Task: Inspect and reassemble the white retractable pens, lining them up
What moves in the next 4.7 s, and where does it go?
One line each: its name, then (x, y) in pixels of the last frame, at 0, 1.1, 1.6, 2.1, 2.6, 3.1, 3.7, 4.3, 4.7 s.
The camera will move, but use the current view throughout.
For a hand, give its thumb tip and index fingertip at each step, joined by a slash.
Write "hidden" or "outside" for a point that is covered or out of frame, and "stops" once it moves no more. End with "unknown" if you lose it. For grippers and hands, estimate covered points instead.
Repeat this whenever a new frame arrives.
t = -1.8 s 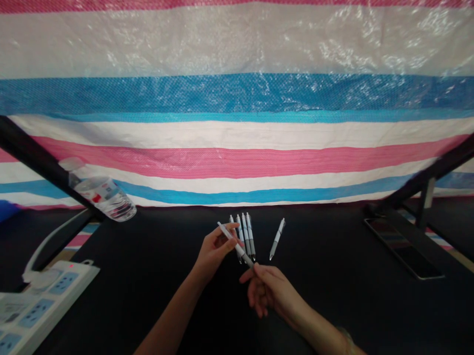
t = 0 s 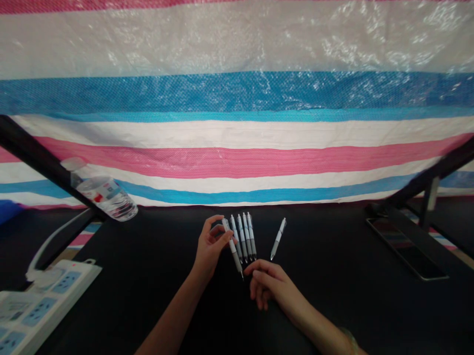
white retractable pen with gray grip: (278, 239) (278, 239) (278, 239) (278, 239) (278, 239) (278, 239) (272, 253) (248, 268) (243, 254)
left hand: (233, 232)/(223, 219) (230, 229)/(219, 215) (228, 230)/(223, 219) (235, 243)/(239, 232) (236, 241)/(239, 231) (239, 243)/(241, 238) (241, 245)/(243, 240) (251, 263)/(255, 252) (244, 255)/(245, 243)
right hand: (250, 270)/(245, 276) (249, 273)/(244, 278) (249, 274)/(244, 278) (249, 274)/(244, 278) (267, 263)/(257, 257) (271, 258)/(260, 256) (270, 254)/(267, 248) (270, 252)/(273, 252) (268, 255)/(272, 257)

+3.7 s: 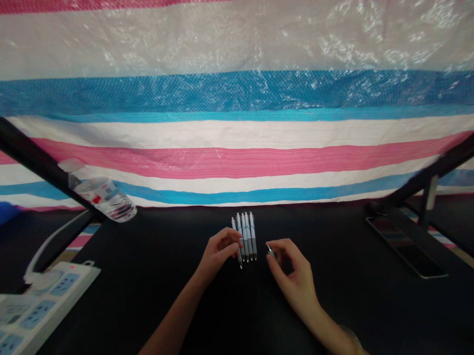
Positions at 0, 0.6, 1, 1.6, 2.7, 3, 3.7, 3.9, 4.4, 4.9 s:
white retractable pen with gray grip: (272, 253) (248, 268) (243, 254) (238, 250) (242, 257) stops
left hand: (241, 246)/(242, 240) (251, 263)/(254, 252) (243, 256)/(244, 243) (237, 253)/(239, 245) (239, 239)/(242, 242) (234, 234)/(238, 237) stops
right hand: (270, 254)/(266, 248) (270, 252)/(273, 252) (268, 255)/(272, 257) (260, 265)/(264, 267) (243, 284)/(253, 288) (247, 273)/(245, 282) (248, 275)/(244, 287) stops

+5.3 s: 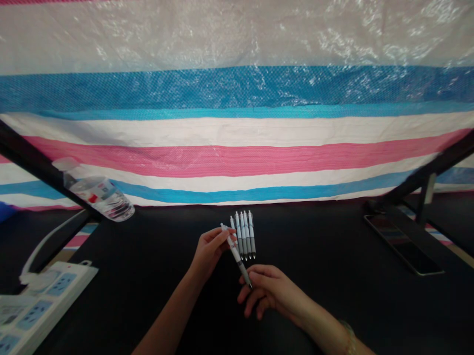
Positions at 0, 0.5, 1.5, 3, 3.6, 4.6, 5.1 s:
white retractable pen with gray grip: (236, 255) (236, 254) (225, 247) (239, 251) stops
left hand: (230, 232)/(235, 232) (228, 231)/(233, 230) (214, 222)/(216, 221) (230, 231)/(234, 231) stops
right hand: (247, 274)/(243, 282) (243, 291)/(244, 286) (241, 300)/(247, 288) (246, 273)/(249, 275) (251, 263)/(245, 277) (248, 268)/(247, 275) (247, 267)/(249, 282)

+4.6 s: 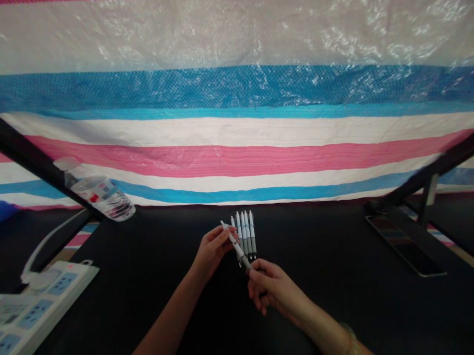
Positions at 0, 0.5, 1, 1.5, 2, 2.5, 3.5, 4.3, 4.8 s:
white retractable pen with gray grip: (239, 250) (239, 250) (240, 243) (235, 248) (236, 250) (236, 250) (228, 246) (231, 242) (239, 242)
left hand: (231, 231)/(235, 230) (231, 231)/(234, 230) (235, 232)/(238, 227) (235, 233)/(228, 216) (236, 234)/(229, 219) (236, 234)/(229, 220) (228, 229)/(224, 218) (231, 234)/(231, 226) (241, 244)/(243, 233)

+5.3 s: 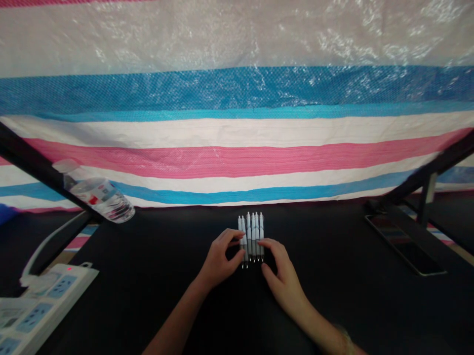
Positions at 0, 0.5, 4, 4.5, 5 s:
left hand: (243, 250)/(248, 238) (252, 274)/(257, 245) unknown
right hand: (267, 265)/(258, 245) (273, 260)/(258, 242) (275, 243)/(270, 242) (276, 243)/(271, 242) (273, 246)/(267, 243)

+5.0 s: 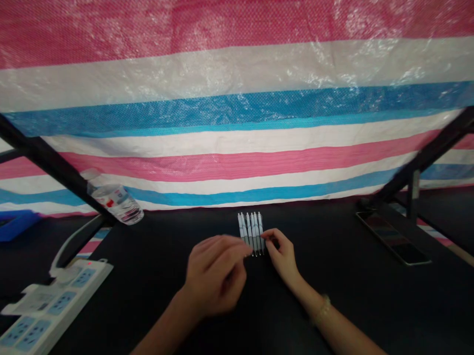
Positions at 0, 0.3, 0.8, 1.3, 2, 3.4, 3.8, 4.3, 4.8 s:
white retractable pen with gray grip: (241, 234) (241, 235) (236, 244) (243, 240) (237, 254) (240, 255) (239, 255) (235, 250) (224, 244)
right hand: (267, 240)/(262, 238) (269, 238)/(264, 237) (265, 243)/(263, 244) (247, 259)/(247, 274) (241, 274)/(235, 288) (243, 272)/(237, 280) (244, 269)/(238, 279) (237, 280)/(242, 287) (234, 293)/(242, 290)

